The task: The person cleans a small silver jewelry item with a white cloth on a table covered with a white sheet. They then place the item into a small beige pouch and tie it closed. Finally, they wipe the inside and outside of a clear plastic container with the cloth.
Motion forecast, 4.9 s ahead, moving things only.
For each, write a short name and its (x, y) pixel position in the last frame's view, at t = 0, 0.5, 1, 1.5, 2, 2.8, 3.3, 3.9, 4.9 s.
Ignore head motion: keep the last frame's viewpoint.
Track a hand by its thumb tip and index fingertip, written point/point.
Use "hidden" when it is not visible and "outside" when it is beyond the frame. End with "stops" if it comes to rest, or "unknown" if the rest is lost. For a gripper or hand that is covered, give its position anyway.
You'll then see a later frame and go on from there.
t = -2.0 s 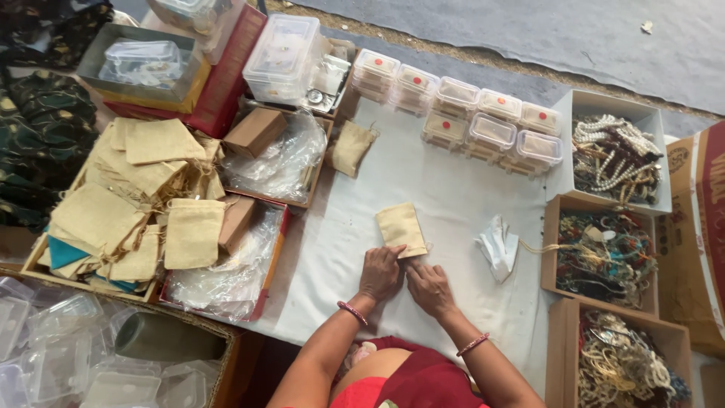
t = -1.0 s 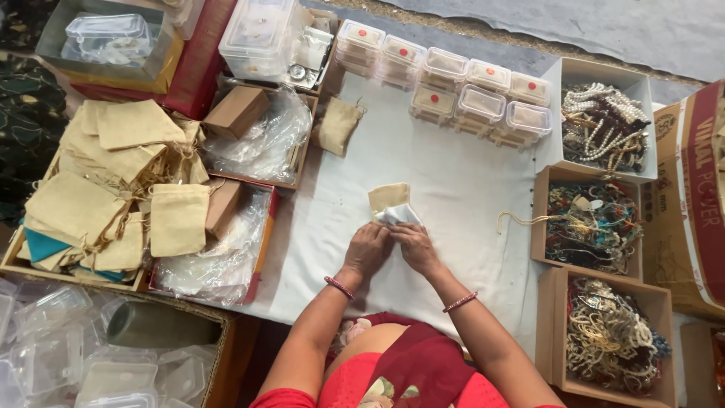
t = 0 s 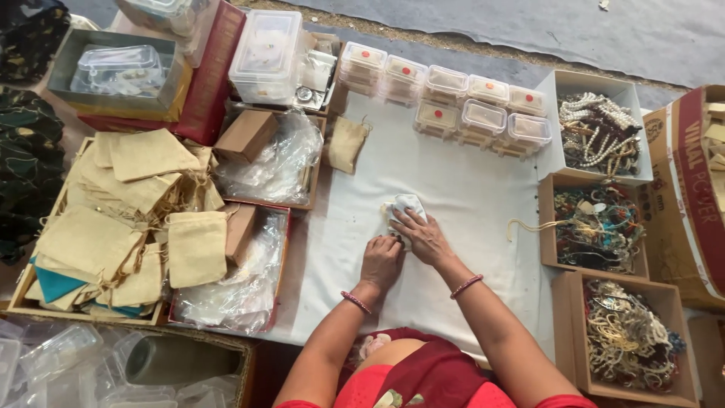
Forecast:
small beige drawstring pouch: (393, 218) (404, 221) (399, 217) (410, 220) (412, 223) (408, 223) (404, 222) (396, 227) (397, 220)
white cleaning cloth: (407, 210) (447, 237) (416, 236) (477, 216) (472, 235) (471, 230) (447, 216) (394, 184) (394, 199)
left hand: (403, 251)/(400, 244) (396, 251)/(399, 239) (390, 257)/(394, 241) (397, 258)/(396, 238) (398, 261)/(403, 247) (382, 252)/(382, 242) (400, 263)/(396, 239) stops
right hand: (407, 237)/(392, 221) (454, 265)/(433, 250) (424, 259)/(407, 243) (468, 238)/(460, 220) (465, 256)/(462, 237) (465, 248)/(458, 230) (435, 234)/(428, 221) (399, 209)/(386, 194) (402, 215)/(391, 203)

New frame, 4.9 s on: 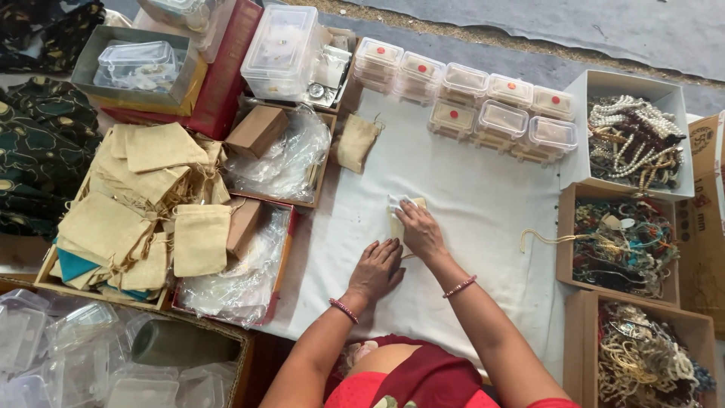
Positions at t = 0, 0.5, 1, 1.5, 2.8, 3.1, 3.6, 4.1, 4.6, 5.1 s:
small beige drawstring pouch: (402, 227) (415, 218) (410, 219) (403, 228) (412, 233) (412, 234) (414, 230) (415, 232) (422, 229) (408, 264)
white cleaning cloth: (399, 206) (400, 214) (397, 224) (422, 190) (488, 231) stops
left hand: (402, 270)/(398, 246) (401, 270)/(398, 248) (399, 268)/(396, 250) (401, 269)/(402, 249) (397, 257)/(386, 249) (399, 245)/(397, 241) (409, 251)/(406, 247) (406, 237)/(409, 232) (422, 228)/(419, 217) (398, 270)/(397, 261)
right hand: (408, 222)/(398, 209) (404, 238)/(395, 221) (402, 251)/(392, 234) (425, 212)/(415, 194) (444, 251)/(444, 248) (430, 245)/(425, 244) (425, 261)/(421, 249) (424, 250)/(423, 236) (436, 224)/(428, 225) (420, 267)/(416, 259)

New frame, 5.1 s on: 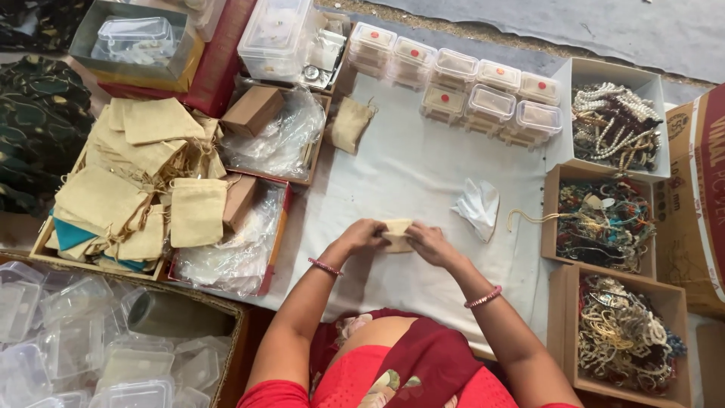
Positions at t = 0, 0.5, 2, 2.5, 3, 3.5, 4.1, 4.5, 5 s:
small beige drawstring pouch: (397, 235) (398, 233) (430, 234) (504, 265) stops
white cleaning cloth: (477, 207) (477, 207) (477, 207) (477, 207) (477, 207) (477, 207) (477, 213) (435, 220) (444, 218)
clear plastic lidded container: hidden hidden hidden hidden (118, 389) (132, 392) (395, 246) (407, 240) (413, 238)
left hand: (387, 246)/(386, 237) (391, 233)/(385, 220) (383, 237)/(386, 229) (313, 247)/(311, 242) (126, 355)/(61, 373) (126, 384)/(86, 387) (385, 237)/(381, 219) (404, 260)/(401, 222) (405, 258)/(395, 213)
right hand: (409, 243)/(406, 236) (405, 229)/(407, 220) (440, 236)/(430, 225) (471, 234)/(483, 226) (441, 227)/(447, 215) (443, 233)/(449, 218) (477, 228)/(481, 222) (420, 239)/(421, 226) (436, 240)/(434, 226)

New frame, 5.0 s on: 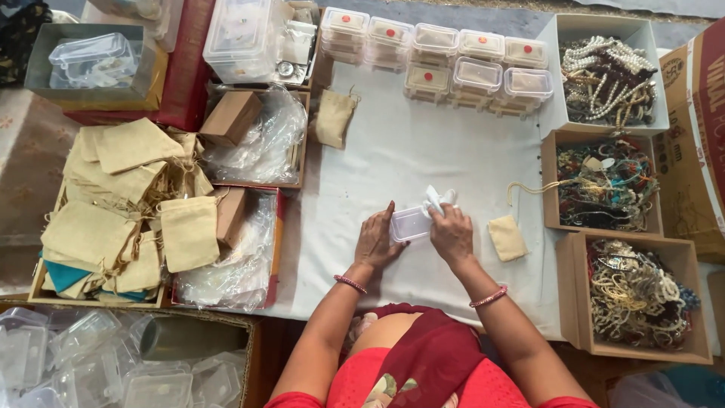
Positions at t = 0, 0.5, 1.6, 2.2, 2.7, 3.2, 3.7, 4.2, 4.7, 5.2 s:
white cleaning cloth: (439, 201) (410, 221) (441, 201) (437, 198) (409, 217) (437, 195) (418, 198) (430, 215) (428, 168) (411, 187)
right hand: (435, 223)/(431, 209) (402, 244)/(397, 231) (432, 224)/(429, 209) (430, 219)/(425, 208) (410, 243)/(400, 232) (442, 218)/(434, 211) (413, 223)/(415, 213) (430, 232)/(427, 224) (416, 192)/(419, 171) (419, 200)/(415, 193)

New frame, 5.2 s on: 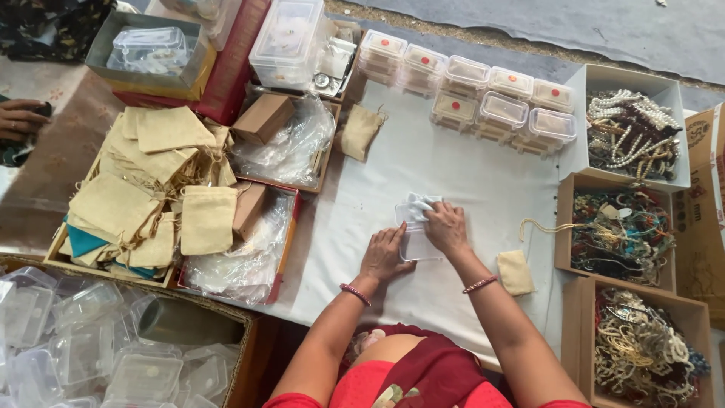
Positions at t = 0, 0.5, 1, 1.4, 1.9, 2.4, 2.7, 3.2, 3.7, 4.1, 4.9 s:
white cleaning cloth: (423, 206) (402, 205) (413, 204) (422, 211) (399, 202) (427, 214) (435, 206) (428, 208) (414, 218) (419, 240) (408, 240)
right hand: (429, 221)/(425, 213) (404, 227)/(396, 216) (414, 219)/(409, 211) (434, 220)/(427, 222) (405, 219)/(399, 211) (420, 226)/(419, 220) (438, 222)/(433, 215) (429, 222)/(425, 214) (418, 234)/(406, 221) (421, 252)/(424, 235) (405, 245)/(408, 240)

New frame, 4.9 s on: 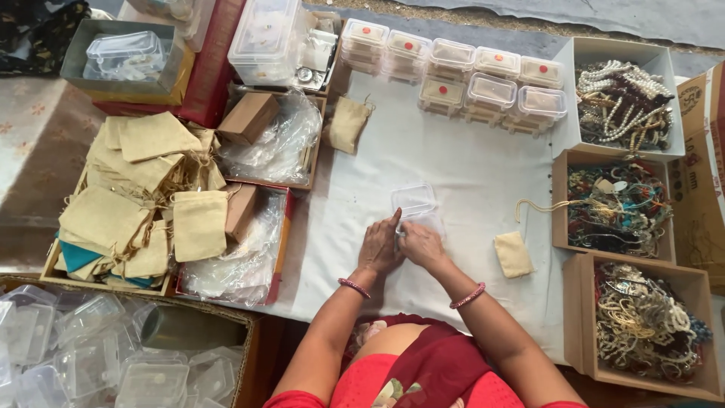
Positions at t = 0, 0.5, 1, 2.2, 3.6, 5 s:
white cleaning cloth: (403, 230) (419, 209) (409, 199) (401, 194) (418, 194) (403, 204)
right hand: (401, 236)/(403, 230) (417, 227)/(410, 209) (413, 209)/(413, 210) (403, 210)/(392, 196) (418, 204)/(416, 197) (416, 213)/(406, 213)

